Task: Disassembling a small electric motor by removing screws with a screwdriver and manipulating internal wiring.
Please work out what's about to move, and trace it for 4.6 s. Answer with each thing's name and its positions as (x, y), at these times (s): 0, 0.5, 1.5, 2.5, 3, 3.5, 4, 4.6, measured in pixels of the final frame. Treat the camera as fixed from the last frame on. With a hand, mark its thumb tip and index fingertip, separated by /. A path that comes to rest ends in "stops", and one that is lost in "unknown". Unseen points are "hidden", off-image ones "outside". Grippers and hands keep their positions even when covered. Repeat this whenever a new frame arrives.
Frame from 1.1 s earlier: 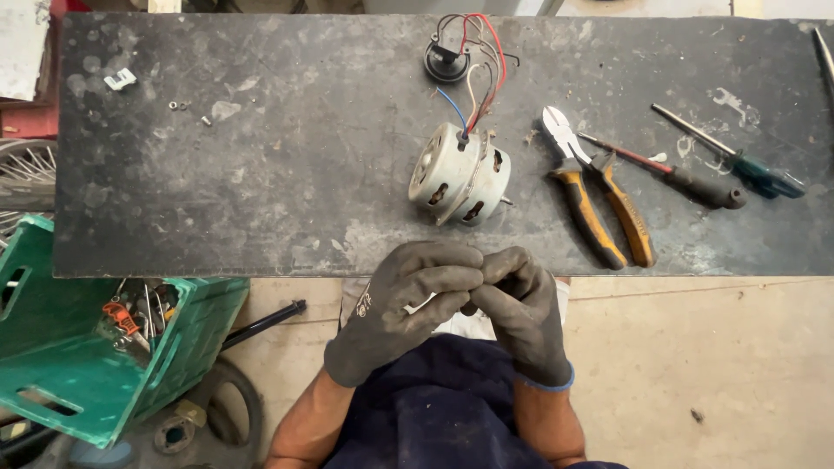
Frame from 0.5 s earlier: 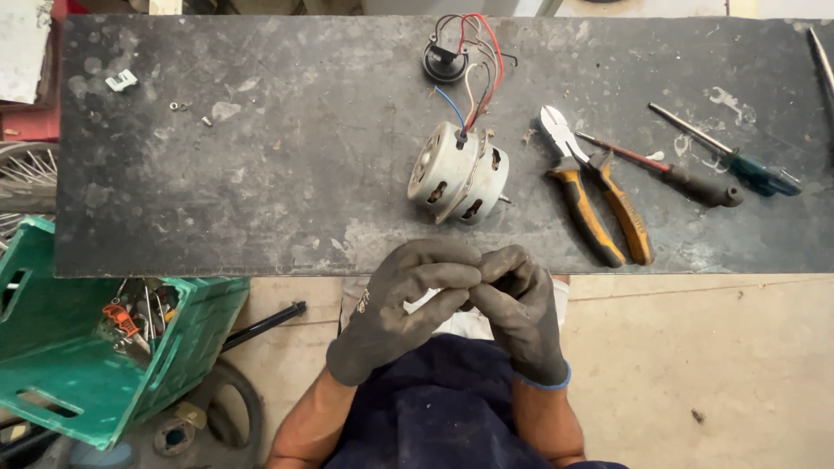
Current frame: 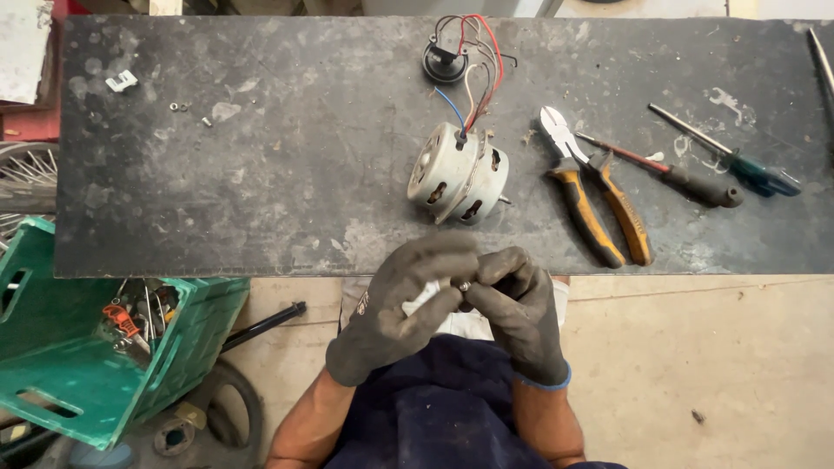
thin metal screw: (464, 285) (461, 284) (461, 283) (449, 285) (443, 286) stops
left hand: (471, 281)/(470, 256) (463, 291)/(465, 272) (458, 289)/(465, 269) (430, 276)/(436, 265) (131, 114)/(146, 99) (172, 119)/(173, 103) (183, 122)/(197, 122) (271, 195)/(280, 175)
right hand: (461, 290)/(482, 281) (460, 289)/(485, 280) (458, 288)/(483, 281) (464, 288)/(493, 292) (468, 291)/(490, 295) (466, 290)/(489, 294) stops

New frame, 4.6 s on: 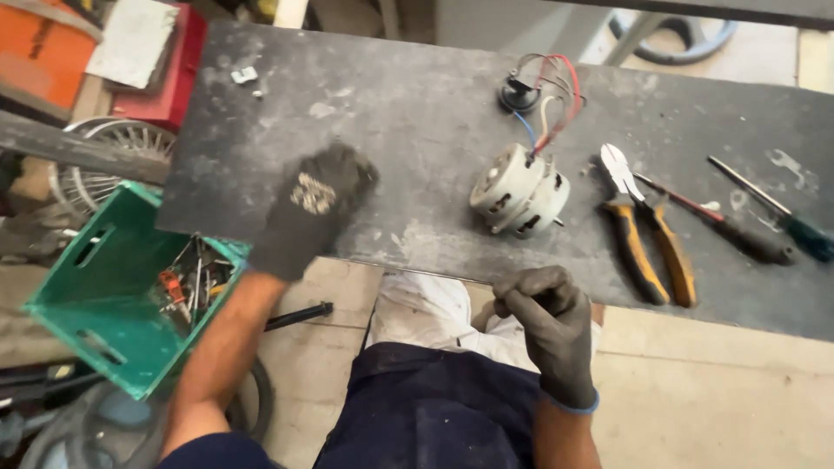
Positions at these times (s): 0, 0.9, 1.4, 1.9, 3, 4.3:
small white electric motor with wires: (520, 190) (524, 194) (525, 191) (524, 205) stops
left hand: (347, 187)/(358, 170) (483, 243)/(493, 137) (509, 233)/(537, 149) (510, 240)/(537, 159) (503, 249)/(541, 161) (502, 246)/(514, 156)
right hand: (506, 293)/(530, 300) (507, 247)/(562, 164) (499, 253)/(551, 158) (499, 260)/(547, 166) (520, 260)/(551, 166) (517, 255)/(556, 164)

